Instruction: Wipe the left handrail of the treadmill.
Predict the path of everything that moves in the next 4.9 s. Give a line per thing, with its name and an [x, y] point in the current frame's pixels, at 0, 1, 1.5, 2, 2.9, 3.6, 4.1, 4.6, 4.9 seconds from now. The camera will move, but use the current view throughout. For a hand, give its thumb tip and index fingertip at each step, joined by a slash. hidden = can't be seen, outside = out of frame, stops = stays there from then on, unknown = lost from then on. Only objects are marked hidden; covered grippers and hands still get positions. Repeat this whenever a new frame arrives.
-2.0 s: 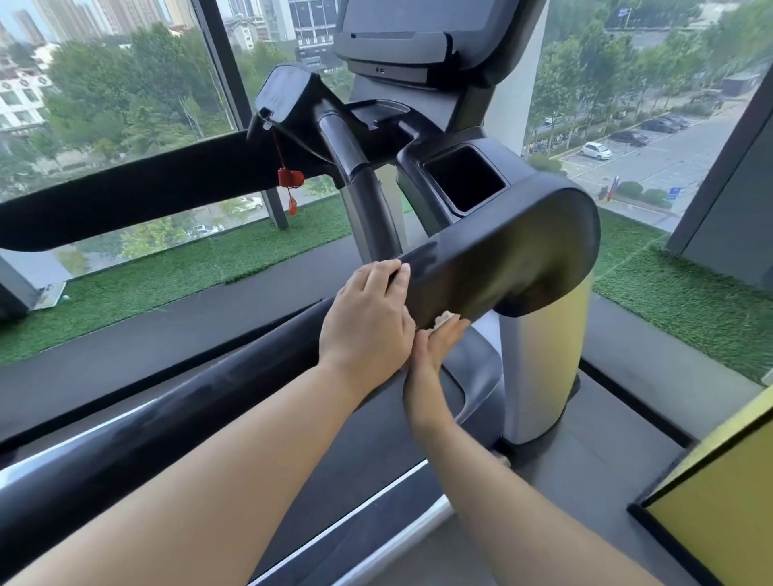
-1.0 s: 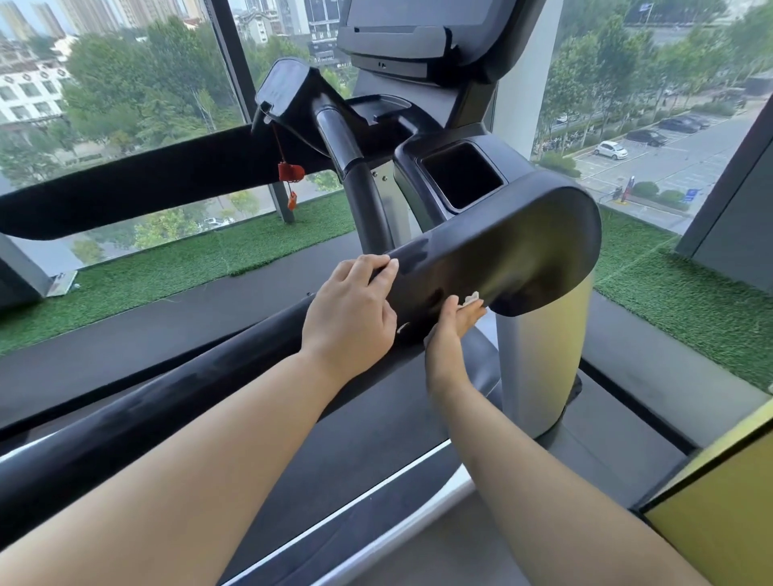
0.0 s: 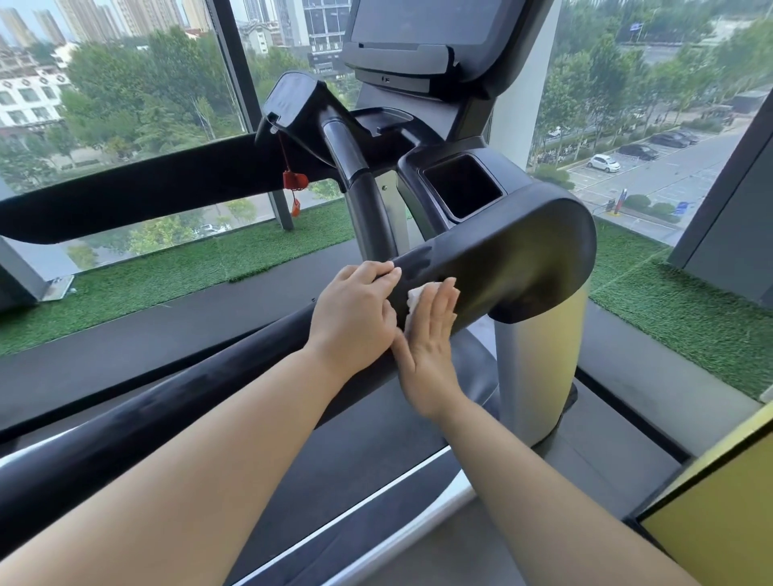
white cleaning wipe: [419, 298] [449, 290] [436, 300] [399, 328] [405, 331] [391, 348] [437, 330] [415, 325] [433, 293]
left hand: [379, 296]/[392, 267] [370, 296]/[387, 273] [351, 310]/[364, 295] stops
right hand: [393, 323]/[436, 281] [422, 308]/[463, 269] [401, 319]/[446, 282] [374, 356]/[413, 303] [381, 353]/[424, 306] [372, 369]/[408, 320] [403, 336]/[454, 319] [384, 333]/[435, 310] [399, 304]/[448, 274]

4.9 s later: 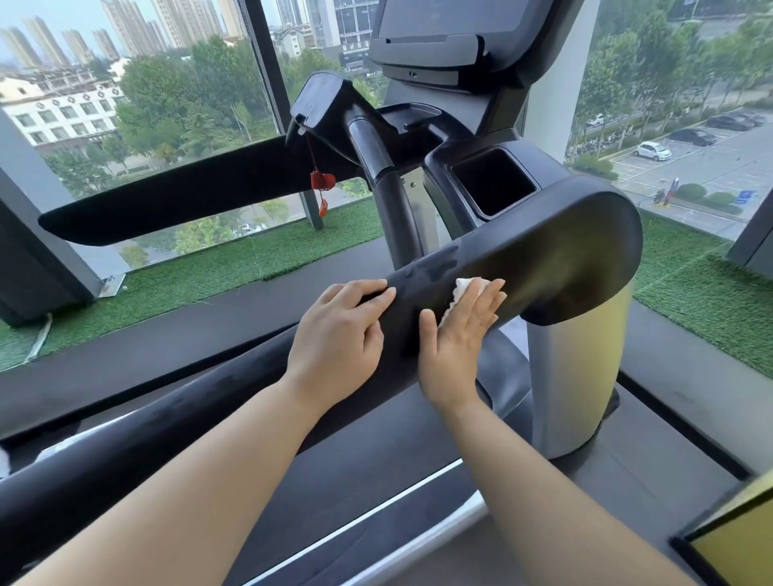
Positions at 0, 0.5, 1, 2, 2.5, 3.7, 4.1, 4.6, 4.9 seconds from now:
white cleaning wipe: [460, 295] [391, 332] [380, 345] [418, 335] [397, 357] [383, 349] [388, 335] [360, 349] [375, 339]
left hand: [371, 314]/[388, 295] [309, 333]/[329, 324] [309, 342]/[331, 326] [310, 340]/[331, 322] [309, 345]/[331, 322] [275, 372]/[296, 344] stops
right hand: [424, 306]/[476, 275] [362, 364]/[407, 305] [361, 373]/[392, 314] [383, 359]/[433, 312] [366, 370]/[419, 344] [347, 368]/[402, 327] [347, 352]/[408, 314] [326, 373]/[384, 323] [332, 356]/[395, 317]

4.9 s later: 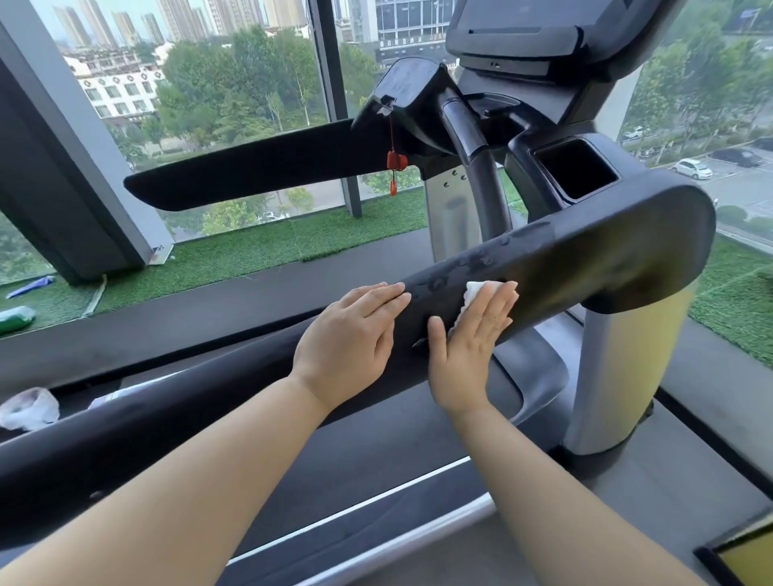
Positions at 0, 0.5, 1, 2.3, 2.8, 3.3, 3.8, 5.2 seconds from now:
white cleaning wipe: [473, 297] [459, 312] [451, 323] [462, 304] [444, 334] [475, 326] [497, 322] [414, 337]
left hand: [388, 317]/[402, 299] [387, 316]/[401, 297] [389, 316]/[401, 298] [388, 317]/[402, 297] [387, 315]/[400, 296] [387, 313]/[400, 294] [387, 313]/[401, 293] [318, 337]/[332, 316]
right hand: [434, 308]/[491, 280] [422, 326]/[477, 292] [433, 341]/[471, 293] [425, 320]/[477, 286] [419, 354]/[463, 309] [447, 336]/[493, 310] [466, 322]/[513, 321] [391, 358]/[431, 309]

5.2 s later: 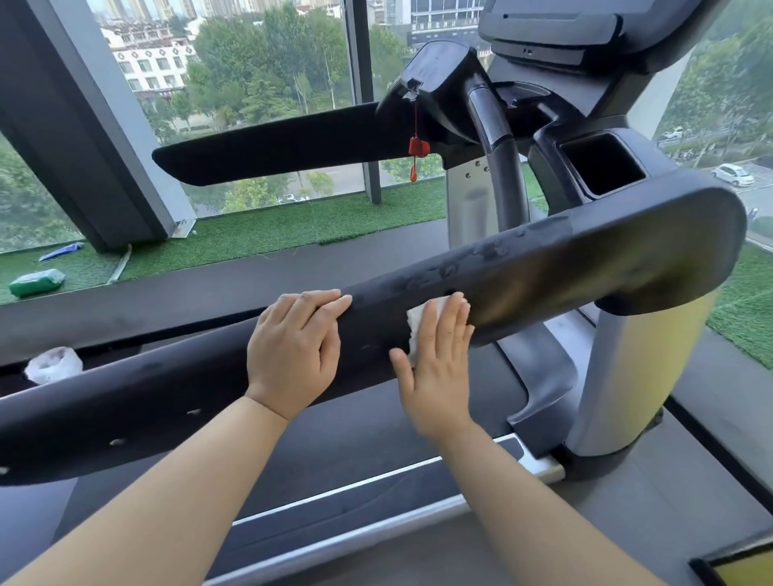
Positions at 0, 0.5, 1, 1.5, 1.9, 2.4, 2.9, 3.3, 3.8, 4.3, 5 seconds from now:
white cleaning wipe: [422, 321] [443, 310] [460, 303] [397, 335] [390, 322] [407, 321] [466, 314] [490, 319] [481, 292] [406, 312] [431, 314]
left hand: [328, 313]/[344, 295] [328, 312]/[344, 296] [330, 313]/[345, 298] [329, 320]/[344, 296] [329, 320]/[344, 294] [328, 321]/[345, 294] [329, 320]/[345, 294] [328, 321]/[345, 294] [330, 322]/[344, 295] [324, 320]/[343, 298] [291, 334]/[311, 309]
right hand: [398, 340]/[440, 295] [422, 332]/[457, 283] [426, 319]/[478, 286] [366, 358]/[416, 316] [355, 343]/[411, 302] [387, 340]/[428, 293] [429, 321]/[488, 301] [458, 314]/[507, 320] [442, 293]/[504, 285] [367, 330]/[428, 294] [397, 324]/[454, 295]

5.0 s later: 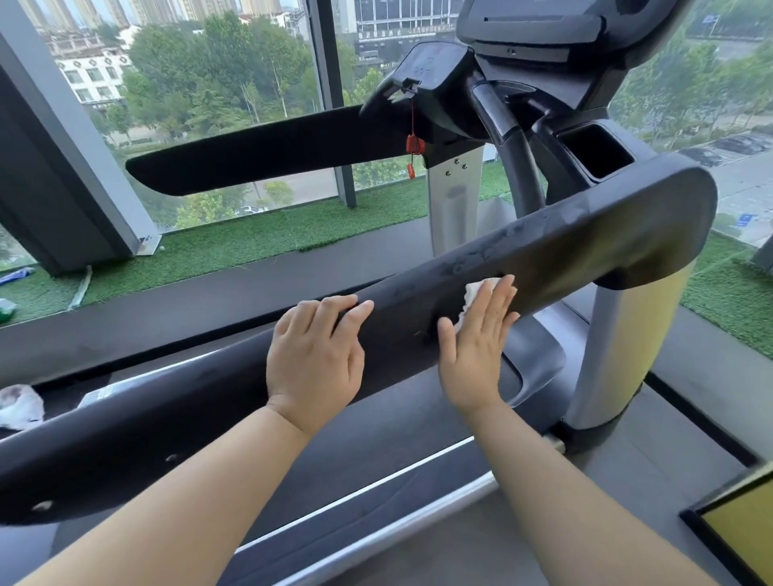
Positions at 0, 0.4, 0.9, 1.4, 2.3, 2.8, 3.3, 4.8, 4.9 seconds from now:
white cleaning wipe: [475, 296] [462, 303] [455, 308] [425, 325] [465, 326] [442, 346] [453, 332] [397, 327] [374, 346]
left hand: [346, 326]/[360, 300] [348, 325]/[360, 300] [348, 327]/[360, 301] [350, 329]/[361, 301] [349, 327]/[361, 300] [352, 330]/[359, 301] [346, 354]/[355, 307] [332, 336]/[357, 298] [321, 335]/[350, 295]
right hand: [446, 308]/[492, 277] [436, 314]/[479, 277] [422, 318]/[472, 291] [393, 335]/[443, 302] [446, 333]/[480, 313] [429, 340]/[472, 337] [426, 337]/[471, 322] [364, 343]/[413, 301] [347, 366]/[388, 318]

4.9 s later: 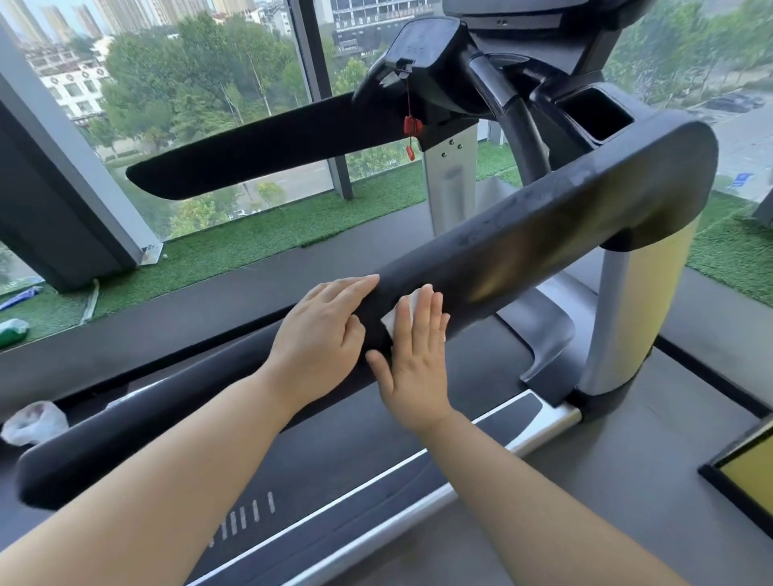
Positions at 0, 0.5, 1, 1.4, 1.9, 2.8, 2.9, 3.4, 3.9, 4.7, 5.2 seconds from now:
white cleaning wipe: [399, 319] [382, 329] [391, 324] [389, 335] [418, 336] [404, 341] [369, 356] [352, 350] [384, 331] [394, 336] [393, 340]
left hand: [350, 310]/[372, 272] [330, 317]/[347, 299] [330, 320]/[346, 298] [331, 321]/[346, 300] [338, 323]/[345, 299] [333, 322]/[346, 299] [331, 324]/[345, 300] [298, 326]/[318, 319] stops
right hand: [375, 340]/[410, 291] [369, 349]/[393, 298] [378, 340]/[408, 292] [368, 352]/[408, 306] [395, 348]/[439, 314] [369, 358]/[421, 315] [338, 379]/[387, 327] [332, 377]/[364, 318] [359, 350]/[399, 296] [366, 352]/[411, 305] [355, 354]/[411, 322]

